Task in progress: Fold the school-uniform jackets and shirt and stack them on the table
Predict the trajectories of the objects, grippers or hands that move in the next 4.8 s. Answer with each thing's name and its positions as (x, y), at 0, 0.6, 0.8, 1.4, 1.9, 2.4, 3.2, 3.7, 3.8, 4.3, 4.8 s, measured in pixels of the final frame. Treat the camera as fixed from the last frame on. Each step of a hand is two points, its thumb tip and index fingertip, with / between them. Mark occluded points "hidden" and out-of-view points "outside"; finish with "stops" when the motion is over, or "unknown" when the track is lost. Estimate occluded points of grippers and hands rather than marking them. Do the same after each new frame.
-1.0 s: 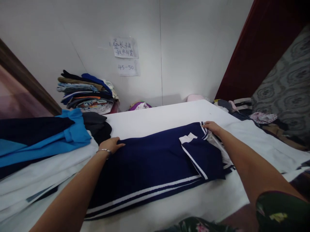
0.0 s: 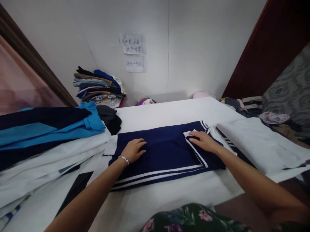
navy jacket with white stripes: (164, 153) (166, 153) (164, 154) (161, 155) (166, 155) (166, 158) (168, 153) (170, 151) (171, 151) (171, 153) (170, 153)
left hand: (144, 150)/(146, 142) (140, 149)/(147, 145) (134, 152)/(142, 148) (121, 160)/(129, 149) (157, 154)/(158, 146) (189, 173)/(186, 163) (126, 128)/(128, 125) unknown
right hand: (191, 138)/(188, 134) (203, 150)/(194, 144) (203, 155)/(193, 148) (206, 155)/(196, 147) (258, 144)/(260, 131) (214, 162)/(204, 153) (206, 130)/(200, 126) (203, 132)/(199, 130) (203, 132)/(199, 130) (203, 132)/(200, 130) (208, 133)/(200, 129)

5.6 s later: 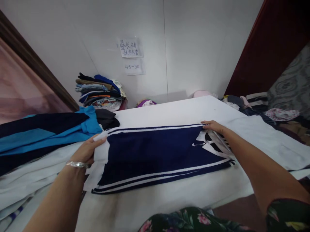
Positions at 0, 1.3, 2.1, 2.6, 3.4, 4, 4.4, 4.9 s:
navy jacket with white stripes: (160, 155) (161, 154) (167, 154) (167, 155) (165, 158) (159, 157) stops
right hand: (202, 128)/(203, 128) (182, 140)/(178, 138) (182, 141)/(180, 139) (183, 142)/(181, 140) (167, 172)/(161, 161) (181, 140)/(179, 133) (193, 130)/(197, 126) (174, 131)/(177, 125)

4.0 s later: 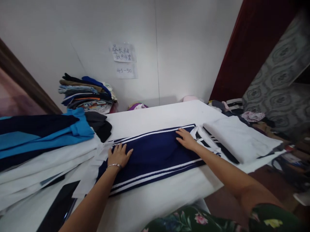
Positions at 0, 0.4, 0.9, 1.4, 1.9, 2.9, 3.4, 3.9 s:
left hand: (131, 150)/(126, 145) (130, 150)/(125, 145) (132, 149)/(126, 145) (134, 140)/(129, 137) (119, 139)/(118, 142) (120, 140)/(115, 138) (120, 142)/(113, 143) (135, 147)/(131, 140)
right hand: (175, 139)/(173, 133) (185, 130)/(188, 127) (169, 132)/(171, 126) unknown

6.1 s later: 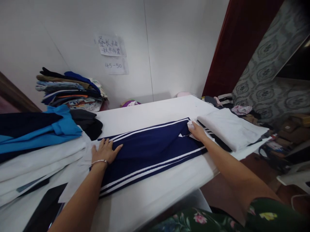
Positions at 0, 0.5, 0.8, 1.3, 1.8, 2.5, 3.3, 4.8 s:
navy jacket with white stripes: (145, 154) (149, 151) (151, 152) (153, 150) (155, 150) (153, 150) (155, 153) (156, 152)
left hand: (121, 145)/(113, 141) (119, 145)/(114, 141) (119, 146)/(114, 141) (123, 145)/(119, 141) (147, 160)/(150, 158) (139, 159)/(143, 158) (112, 164)/(118, 161) (104, 149)/(94, 145)
right hand: (189, 128)/(190, 122) (175, 129)/(173, 124) (169, 133)/(169, 128) (165, 147)/(159, 143) (167, 151)/(163, 150) (164, 154)/(162, 151) (166, 155)/(164, 154) (141, 156)/(139, 147)

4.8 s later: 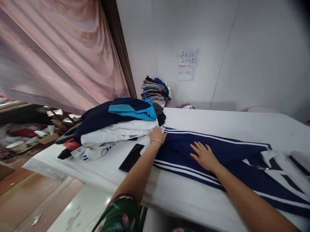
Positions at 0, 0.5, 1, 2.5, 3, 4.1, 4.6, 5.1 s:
navy jacket with white stripes: (206, 159) (203, 157) (194, 155) (193, 154) (191, 152) (193, 153) (197, 153) (199, 153)
left hand: (166, 133)/(161, 128) (171, 134)/(166, 129) (171, 133)/(166, 128) (172, 133)/(167, 128) (171, 133)/(167, 128) (172, 133)/(167, 128) (173, 133)/(167, 128) (174, 154)/(173, 146)
right hand: (191, 154)/(190, 145) (198, 145)/(197, 139) (228, 137)/(231, 133) (245, 148)/(242, 142) (225, 144)/(225, 140) (246, 172)/(247, 162) (274, 185)/(275, 176) (245, 188)/(237, 174)

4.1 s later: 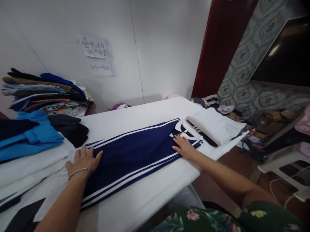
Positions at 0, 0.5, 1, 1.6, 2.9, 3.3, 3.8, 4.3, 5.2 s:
navy jacket with white stripes: (135, 157) (139, 154) (139, 154) (143, 153) (147, 154) (142, 156) (139, 158) (131, 160) (135, 160)
left hand: (101, 150)/(92, 147) (102, 150)/(93, 147) (111, 175)/(109, 165) (106, 193)/(111, 181) (77, 177)/(64, 174) (89, 149)/(88, 147) (90, 146)/(87, 146) (88, 147)/(81, 147) (94, 148)/(89, 147)
right hand: (173, 146)/(172, 138) (186, 144)/(185, 137) (175, 158)/(170, 151) (188, 148)/(180, 146) (135, 167)/(130, 158) (136, 167)/(129, 159) (144, 140)/(139, 139) (171, 125)/(168, 123) (175, 121)/(176, 120)

